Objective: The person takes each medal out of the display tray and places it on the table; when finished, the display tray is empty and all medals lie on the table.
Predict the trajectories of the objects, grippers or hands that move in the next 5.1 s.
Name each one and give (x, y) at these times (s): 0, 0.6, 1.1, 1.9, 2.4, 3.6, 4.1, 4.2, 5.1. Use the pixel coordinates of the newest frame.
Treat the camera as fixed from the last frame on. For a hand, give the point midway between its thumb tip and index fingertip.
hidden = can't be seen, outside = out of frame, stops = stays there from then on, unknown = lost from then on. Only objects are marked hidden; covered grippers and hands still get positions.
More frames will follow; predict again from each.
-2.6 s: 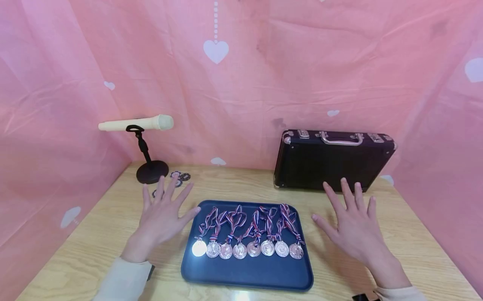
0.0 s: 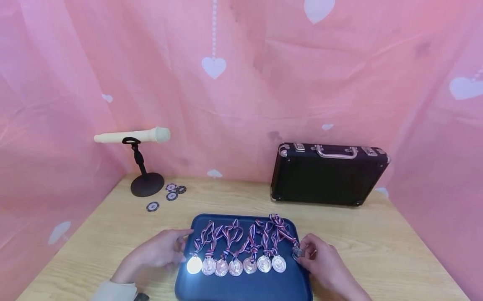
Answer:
medal with striped ribbon: (297, 253) (305, 239) (327, 221) (321, 252) (319, 254) stops
medal with striped ribbon: (278, 264) (278, 264) (278, 264) (278, 264) (278, 264) (279, 261) (279, 262) (280, 262) (292, 240)
right hand: (307, 256) (312, 238) (332, 222) (330, 252) (330, 257) (286, 264) (287, 264) (287, 264) (299, 240)

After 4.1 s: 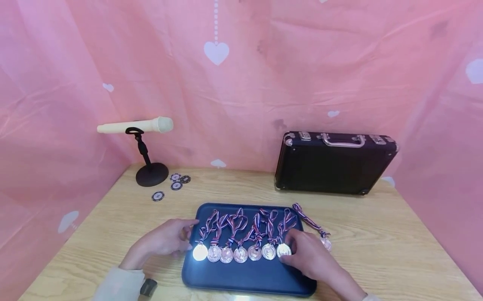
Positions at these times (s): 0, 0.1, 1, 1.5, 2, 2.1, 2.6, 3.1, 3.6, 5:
medal with striped ribbon: (284, 251) (284, 251) (297, 230) (306, 216) (319, 192) (324, 188) (336, 227) (336, 242) (332, 243) (331, 245)
right hand: (291, 253) (291, 253) (304, 229) (314, 215) (327, 191) (332, 188) (343, 225) (344, 242) (339, 242) (283, 253)

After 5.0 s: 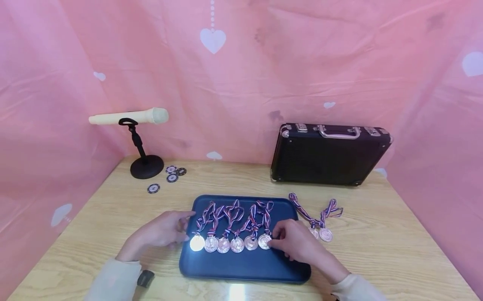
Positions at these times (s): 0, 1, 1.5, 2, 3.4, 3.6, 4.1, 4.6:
medal with striped ribbon: (265, 242) (276, 234) (281, 231) (286, 225) (341, 232) (340, 234) stops
right hand: (279, 243) (284, 236) (286, 232) (290, 224) (347, 233) (345, 235) (347, 236) (327, 225)

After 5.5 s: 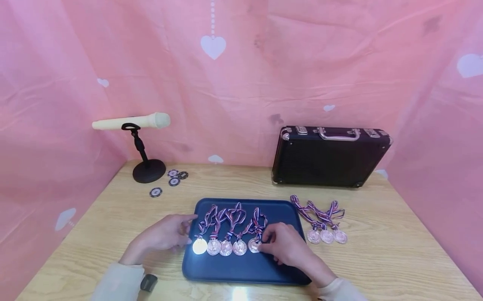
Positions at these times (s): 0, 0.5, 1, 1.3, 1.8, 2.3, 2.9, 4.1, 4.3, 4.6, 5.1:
medal with striped ribbon: (254, 246) (255, 245) (260, 243) (268, 242) (279, 238) (283, 232) (322, 215) (354, 233) stops
right hand: (269, 246) (271, 246) (270, 245) (275, 244) (285, 240) (288, 230) (326, 214) (361, 233) (361, 234) (360, 234) (340, 223)

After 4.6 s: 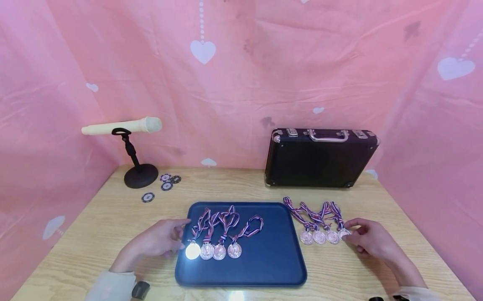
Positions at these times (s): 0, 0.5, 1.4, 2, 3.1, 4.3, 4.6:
medal with striped ribbon: (235, 250) (235, 250) (234, 249) (245, 247) (262, 225) (361, 220) (358, 231)
right hand: (352, 233) (332, 223) (242, 251) (252, 249) (266, 224) (366, 220) (363, 230)

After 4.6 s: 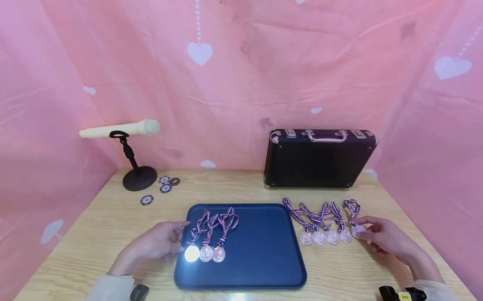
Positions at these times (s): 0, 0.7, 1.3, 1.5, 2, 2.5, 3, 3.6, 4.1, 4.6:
medal with striped ribbon: (218, 254) (218, 254) (218, 254) (218, 254) (218, 254) (219, 253) (227, 251) (235, 249) (246, 247) (260, 234)
right hand: (363, 230) (363, 232) (357, 224) (342, 216) (278, 220) (234, 251) (239, 247) (242, 252) (251, 250) (263, 234)

